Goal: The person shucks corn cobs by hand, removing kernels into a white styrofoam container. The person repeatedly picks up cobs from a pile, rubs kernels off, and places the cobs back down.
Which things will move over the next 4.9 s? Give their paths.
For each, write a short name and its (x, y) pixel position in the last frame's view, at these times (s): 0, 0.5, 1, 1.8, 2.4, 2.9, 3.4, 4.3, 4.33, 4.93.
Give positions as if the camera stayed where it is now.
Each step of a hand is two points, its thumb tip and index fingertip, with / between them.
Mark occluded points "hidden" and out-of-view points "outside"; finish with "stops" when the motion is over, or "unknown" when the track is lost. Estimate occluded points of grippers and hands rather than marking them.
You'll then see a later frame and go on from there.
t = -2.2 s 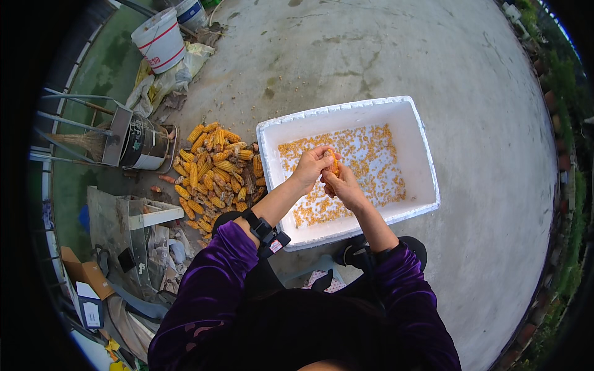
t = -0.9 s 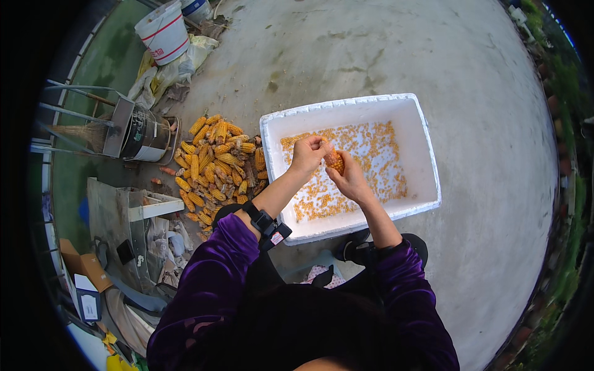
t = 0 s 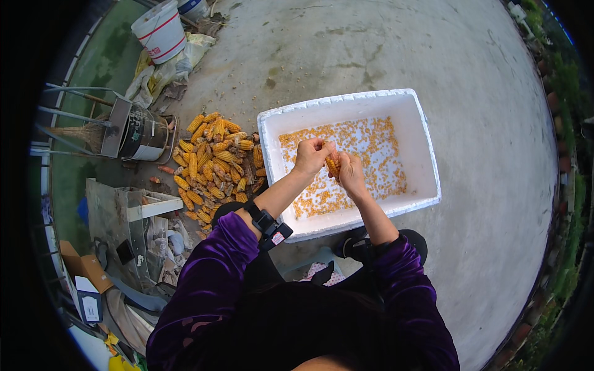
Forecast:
small corn cob with reddish core: (331, 164) (335, 151) (341, 156) (340, 162) (344, 159) (342, 155) (345, 158) (346, 162) (346, 163) (343, 166)
left hand: (334, 142)/(333, 149) (335, 142)/(344, 145) (338, 145)/(343, 152) (336, 150)/(344, 163) (341, 150)/(345, 162) (351, 159)/(346, 168) (355, 165)/(352, 161) (344, 148)/(346, 168) (344, 149)/(346, 169) (345, 152)/(351, 164)
right hand: (341, 152)/(332, 165) (347, 149)/(340, 148) (354, 145)/(350, 142) (349, 146)/(350, 143) (352, 145)/(349, 141) (360, 140)/(346, 139) (362, 139)/(348, 144) (360, 142)/(345, 143) (360, 143)/(345, 144) (353, 142)/(349, 145)

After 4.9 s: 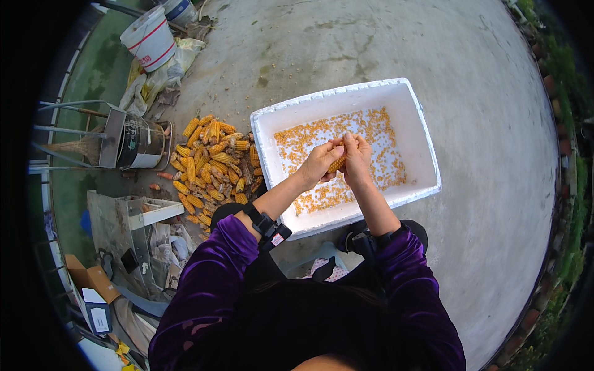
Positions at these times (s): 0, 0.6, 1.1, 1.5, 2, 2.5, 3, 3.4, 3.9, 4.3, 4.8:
small corn cob with reddish core: (338, 160) (337, 147) (336, 151) (335, 154) (333, 153) (333, 152) (334, 147) (324, 145) (337, 144) stops
left hand: (339, 146)/(346, 158) (345, 149)/(343, 152) (328, 136)/(335, 149) (332, 143)/(337, 157) (327, 139)/(335, 153) (324, 138)/(332, 155) (325, 133)/(331, 147) (327, 144)/(325, 142) (343, 153)/(341, 157) (335, 150)/(330, 162) (337, 151)/(331, 161)
right hand: (347, 135)/(343, 139) (354, 131)/(342, 139) (346, 136)/(345, 133) (336, 143)/(347, 130) (340, 137)/(341, 134) (329, 142)/(343, 131) (338, 139)/(343, 133) (336, 145)/(339, 143) (338, 136)/(333, 135) stops

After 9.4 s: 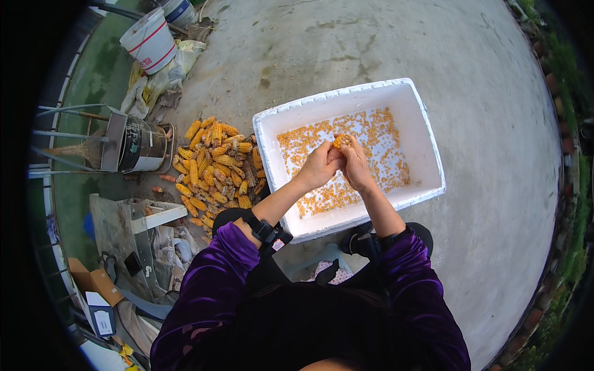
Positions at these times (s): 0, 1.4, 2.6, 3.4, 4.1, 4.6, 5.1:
right hand: (342, 141)/(336, 137) (347, 139)/(341, 149) (348, 142)/(344, 153) (353, 138)/(346, 153) (351, 135)/(345, 149) stops

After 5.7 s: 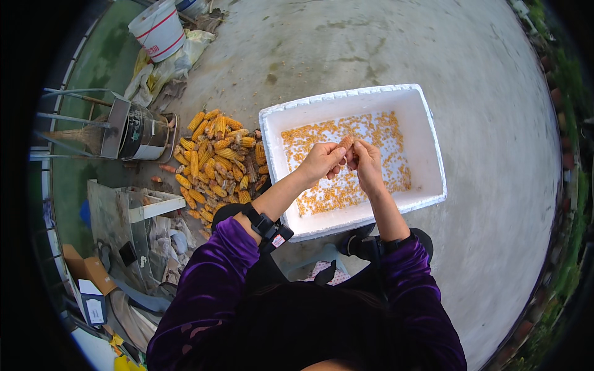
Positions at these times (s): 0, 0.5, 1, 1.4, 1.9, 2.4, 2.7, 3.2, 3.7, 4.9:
small corn cob with reddish core: (344, 147) (355, 150) (267, 106) (203, 89) stops
plump yellow corn cob: (261, 153) (261, 153) (261, 153) (261, 153) (255, 139) (247, 120) (309, 133) (339, 146) (328, 143) (334, 151)
left hand: (345, 153)/(346, 156) (348, 158)/(341, 153) (254, 109)/(261, 116) (243, 154)/(241, 154) (268, 161)/(266, 159) (240, 132)/(238, 116) (292, 140)/(304, 120) (338, 161)/(336, 133) (335, 158)/(329, 130) (345, 164)/(335, 140)
right hand: (358, 141)/(347, 148) (362, 140)/(360, 148) (351, 143)/(347, 145) (323, 162)/(326, 165) (324, 179)/(327, 176) (328, 179)/(330, 173) (348, 150)/(347, 133) (359, 146)/(359, 125) (347, 138)/(345, 134) (351, 140)/(346, 147)

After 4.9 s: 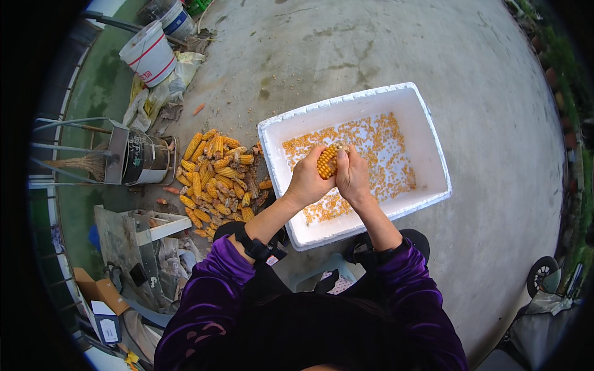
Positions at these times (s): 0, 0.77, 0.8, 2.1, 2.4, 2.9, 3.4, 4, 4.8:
plump yellow corn cob: (328, 161) (332, 159) (331, 160) (333, 156) (340, 147) (346, 143) (344, 146) (343, 152) (350, 157)
left hand: (341, 173)/(329, 150) (340, 174)/(335, 161) (340, 174)/(334, 162) (341, 154)/(346, 151) (350, 153)/(349, 141) (358, 154)/(354, 134) (354, 162)/(350, 142) (353, 155)/(354, 151) (342, 136)/(356, 150)
right hand: (344, 148)/(341, 156) (343, 147)/(341, 158) (343, 147)/(342, 159) (346, 139)/(346, 147) (357, 130)/(347, 130) (359, 130)/(351, 122) (355, 141)/(349, 124) (364, 132)/(352, 125) (362, 131)/(355, 133)

